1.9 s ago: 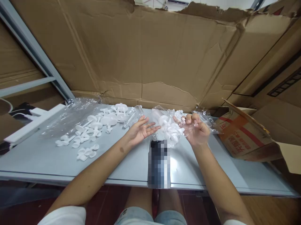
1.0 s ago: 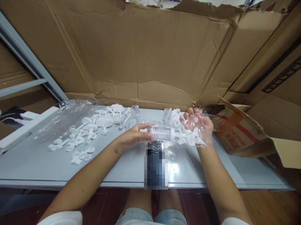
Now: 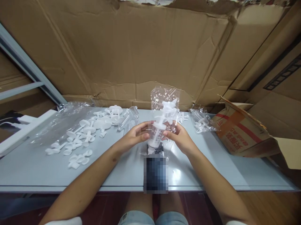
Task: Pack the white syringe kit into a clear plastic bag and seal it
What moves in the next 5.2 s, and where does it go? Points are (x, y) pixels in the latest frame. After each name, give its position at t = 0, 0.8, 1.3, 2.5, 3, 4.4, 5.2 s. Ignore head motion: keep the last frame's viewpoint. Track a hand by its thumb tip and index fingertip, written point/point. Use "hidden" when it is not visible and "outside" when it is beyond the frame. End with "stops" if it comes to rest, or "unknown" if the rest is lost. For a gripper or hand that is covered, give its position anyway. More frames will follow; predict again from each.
clear plastic bag with white syringe kit: (163, 120) (155, 126) (153, 127) (156, 124) (157, 124) (153, 131) (157, 145)
left hand: (150, 134)/(155, 122) (141, 123)/(143, 121) (135, 118)/(136, 117) (150, 131)/(148, 120) (154, 141)/(150, 118) (156, 141)/(151, 121) (163, 155)/(159, 124)
right hand: (163, 132)/(165, 126) (161, 138)/(160, 129) (164, 137)/(162, 129) (164, 131)/(165, 125) (181, 131)/(172, 114) (165, 133)/(166, 120) (175, 125)/(172, 118)

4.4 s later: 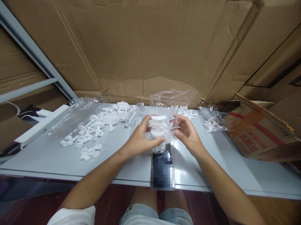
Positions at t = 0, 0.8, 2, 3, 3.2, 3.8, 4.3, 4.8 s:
clear plastic bag with white syringe kit: (161, 128) (166, 143) (164, 163) (163, 151) (162, 149) (160, 142) (156, 138) (149, 131)
left hand: (164, 139)/(159, 118) (172, 154)/(168, 121) (152, 119)/(152, 120) (155, 121)/(153, 121) (154, 120)/(151, 121) (150, 117)/(148, 118) (146, 113)/(144, 114) (138, 108)/(134, 108)
right hand: (174, 131)/(175, 117) (185, 123)/(181, 116) (181, 119)/(177, 122) (171, 130)/(170, 131) (170, 130)/(170, 132) (171, 131)/(170, 129) (170, 145)/(174, 146) (169, 143)/(170, 143)

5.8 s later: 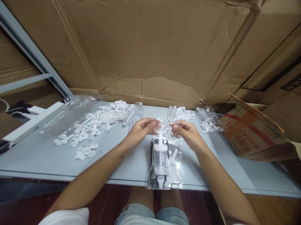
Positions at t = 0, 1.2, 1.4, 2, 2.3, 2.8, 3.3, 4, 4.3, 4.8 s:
clear plastic bag with white syringe kit: (164, 156) (162, 157) (162, 157) (162, 155) (161, 153) (161, 147) (160, 145) (160, 137) (161, 136) (163, 142)
left hand: (158, 122)/(159, 123) (149, 126)/(157, 129) (149, 126)/(154, 134) (151, 126)/(151, 131) (158, 130)/(150, 127) (155, 124)/(150, 108) (157, 127)/(155, 126) (154, 122)/(150, 121) stops
right hand: (174, 126)/(171, 126) (180, 130)/(178, 130) (180, 131)/(181, 133) (179, 129)/(176, 131) (182, 122)/(175, 129) (175, 127)/(175, 122) (176, 126)/(176, 117) (176, 121)/(168, 123) (175, 123)/(176, 127) (181, 122)/(179, 126)

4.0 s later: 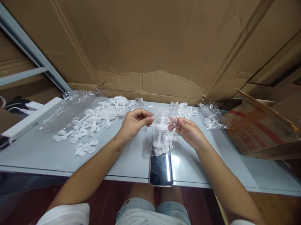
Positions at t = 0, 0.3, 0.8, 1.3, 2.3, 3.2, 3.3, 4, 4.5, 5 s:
clear plastic bag with white syringe kit: (161, 134) (163, 134) (164, 139) (170, 131) (169, 133) (168, 133) (168, 133) (167, 137) (155, 135) (158, 138)
left hand: (155, 118)/(151, 117) (155, 117)/(150, 119) (153, 117)/(151, 118) (161, 127)/(158, 119) (161, 127)/(160, 121) (160, 123)/(157, 125) (160, 123)/(158, 123) (160, 123)/(155, 127) (152, 116)/(151, 120) (155, 119)/(149, 121)
right hand: (178, 118)/(170, 119) (177, 120)/(178, 124) (184, 119)/(181, 123) unknown

